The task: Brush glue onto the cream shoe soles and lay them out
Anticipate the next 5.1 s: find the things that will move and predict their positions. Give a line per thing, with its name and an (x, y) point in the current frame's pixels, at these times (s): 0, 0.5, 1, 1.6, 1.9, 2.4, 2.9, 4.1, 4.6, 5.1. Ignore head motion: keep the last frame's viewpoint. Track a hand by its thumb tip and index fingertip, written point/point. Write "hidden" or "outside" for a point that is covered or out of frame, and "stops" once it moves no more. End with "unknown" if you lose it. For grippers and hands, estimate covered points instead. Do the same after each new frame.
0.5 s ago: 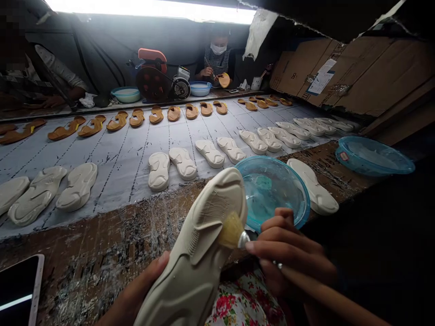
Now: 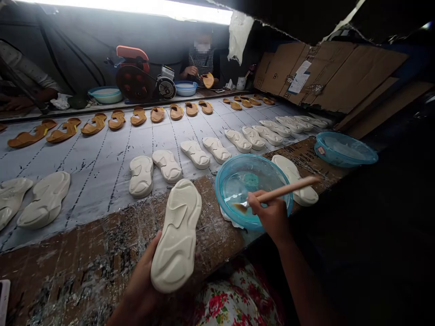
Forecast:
wooden-handled glue brush: (277, 193) (283, 250) (284, 264) (215, 279) (270, 276) (299, 191) (301, 219) (226, 261) (243, 252) (310, 244)
cream shoe sole: (177, 235) (190, 221) (206, 226) (205, 211) (203, 216) (144, 208) (223, 225) (226, 204) (231, 203) (236, 203)
left hand: (170, 233)/(182, 226) (178, 225)/(195, 222) (187, 236)/(203, 238) (188, 225)/(187, 212) (181, 218)/(198, 214) (160, 224)/(171, 208) (197, 225)/(214, 228) (184, 205)/(201, 216) unknown
right hand: (247, 195)/(247, 204) (236, 241)/(233, 245) (233, 263)/(224, 264) (227, 300)/(220, 299) (240, 266)/(235, 274) (267, 192)/(266, 199) (257, 206)/(250, 201) (238, 281)/(225, 275) (263, 263)/(252, 270) (284, 251)/(270, 254)

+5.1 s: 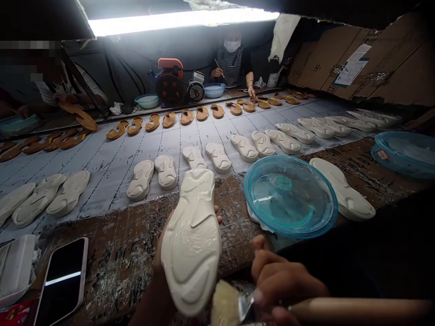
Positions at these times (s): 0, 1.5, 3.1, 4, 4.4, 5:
wooden-handled glue brush: (313, 310) (253, 283) (318, 196) (371, 236) (367, 240) (371, 220)
cream shoe sole: (192, 239) (121, 202) (101, 183) stops
cream shoe sole: (165, 171) (165, 171) (188, 189) (284, 206) (297, 211) (245, 213)
left hand: (184, 207)/(214, 207) (112, 198)/(128, 186) (178, 205)/(179, 184) (248, 237)/(250, 226) (237, 235)/(246, 224) (220, 220)/(223, 212)
right hand: (270, 308)/(253, 302) (241, 277)/(234, 279) (288, 199)/(289, 209) (309, 212)/(299, 206) (312, 219)/(306, 225) (305, 211)/(293, 221)

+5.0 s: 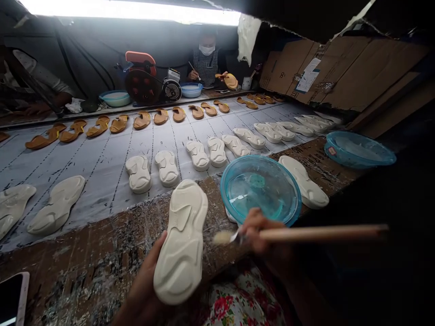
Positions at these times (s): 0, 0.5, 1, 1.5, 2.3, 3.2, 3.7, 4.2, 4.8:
wooden-handled glue brush: (299, 235) (283, 197) (292, 266) (288, 269) (317, 234) (322, 214) (307, 255) (248, 263) (261, 252)
cream shoe sole: (181, 241) (185, 230) (207, 237) (206, 221) (198, 212) (232, 233) (244, 203) (236, 220) (213, 216)
left hand: (174, 240)/(182, 227) (178, 232)/(187, 222) (192, 236)/(211, 248) (200, 231)/(209, 221) (179, 216)/(197, 207) (215, 220)/(225, 217) (225, 218)/(226, 202) (209, 205)/(227, 208) (196, 202)/(207, 191)
right hand: (246, 228)/(239, 238) (254, 206)/(256, 216) (237, 265)/(226, 267) (247, 264)/(237, 263) (272, 228)/(270, 232) (276, 202)/(269, 198) (274, 249)/(264, 249) (274, 280)/(257, 275) (278, 264)/(266, 268)

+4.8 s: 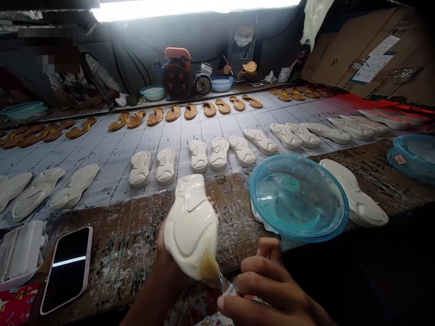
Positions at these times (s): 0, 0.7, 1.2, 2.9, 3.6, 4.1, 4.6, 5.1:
wooden-handled glue brush: (224, 286) (329, 268) (232, 300) (317, 199) (399, 236) (363, 216) (389, 262) (316, 192)
cream shoe sole: (191, 226) (207, 238) (196, 223) hidden (109, 171) stops
cream shoe sole: (165, 166) (165, 166) (165, 166) (175, 169) (260, 225) (252, 218) (246, 212) (241, 210)
left hand: (187, 205)/(203, 195) (196, 208)/(222, 213) (182, 200)/(212, 198) (179, 176)/(179, 167) (261, 235)/(264, 229) unknown
right hand: (236, 310)/(227, 306) (282, 244)/(268, 232) outside/(239, 309) (291, 198)/(296, 209) (340, 211)/(335, 208) (326, 202)/(319, 206) (321, 234)/(307, 244) (301, 189)/(304, 197)

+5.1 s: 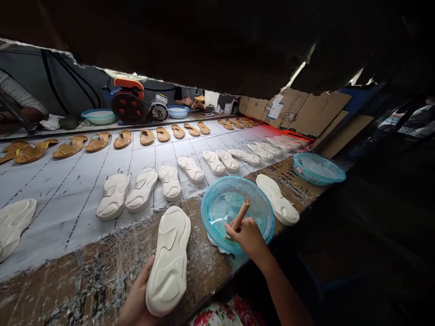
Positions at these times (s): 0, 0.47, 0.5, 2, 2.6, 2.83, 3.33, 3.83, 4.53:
wooden-handled glue brush: (239, 219) (246, 292) (245, 296) (282, 226) (266, 202) (275, 229) (272, 245) (272, 255) (262, 239)
cream shoe sole: (169, 259) (179, 254) (179, 255) (173, 236) (188, 255) (204, 241) (221, 226) (223, 217) (204, 226)
left hand: (164, 259)/(172, 251) (172, 248)/(199, 257) (171, 250)/(198, 261) (159, 236)/(176, 226) (176, 238)/(194, 234) (189, 240)/(203, 241) (204, 228)/(219, 223) (199, 220)/(214, 233) (193, 213)/(205, 203)
right hand: (226, 218)/(231, 226) (219, 295)/(210, 296) (217, 299)/(208, 299) (245, 226)/(243, 228) (245, 206)/(243, 214) (241, 216)/(236, 215) (248, 238)/(240, 240) (253, 257)/(241, 259) (262, 240)/(256, 250)

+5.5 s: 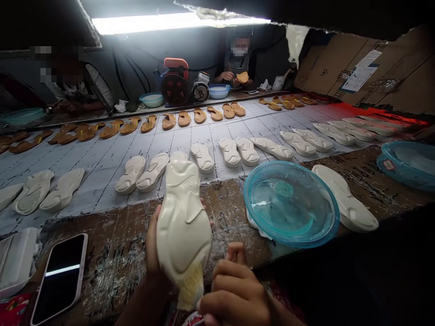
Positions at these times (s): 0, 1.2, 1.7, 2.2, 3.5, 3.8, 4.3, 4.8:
wooden-handled glue brush: (196, 301) (345, 223) (308, 197) (360, 230) (305, 264) (360, 199) (355, 204) (377, 232)
cream shoe sole: (184, 222) (129, 170) stops
cream shoe sole: (152, 171) (152, 171) (162, 175) (241, 230) (243, 221) (231, 215) (242, 210) (269, 210)
left hand: (166, 205)/(196, 199) (127, 175)/(132, 175) (164, 183)/(164, 172) (238, 219)/(255, 231) (239, 216)/(254, 222) (232, 209)/(239, 209) (241, 207)/(244, 207) (262, 206)/(280, 217)
right hand: (209, 308)/(205, 312) (295, 211)/(292, 217) (284, 200)/(292, 214) (308, 210)/(302, 204) (305, 260)/(285, 259) (315, 195)/(308, 206) (316, 205)/(313, 216) (319, 225)/(312, 226)

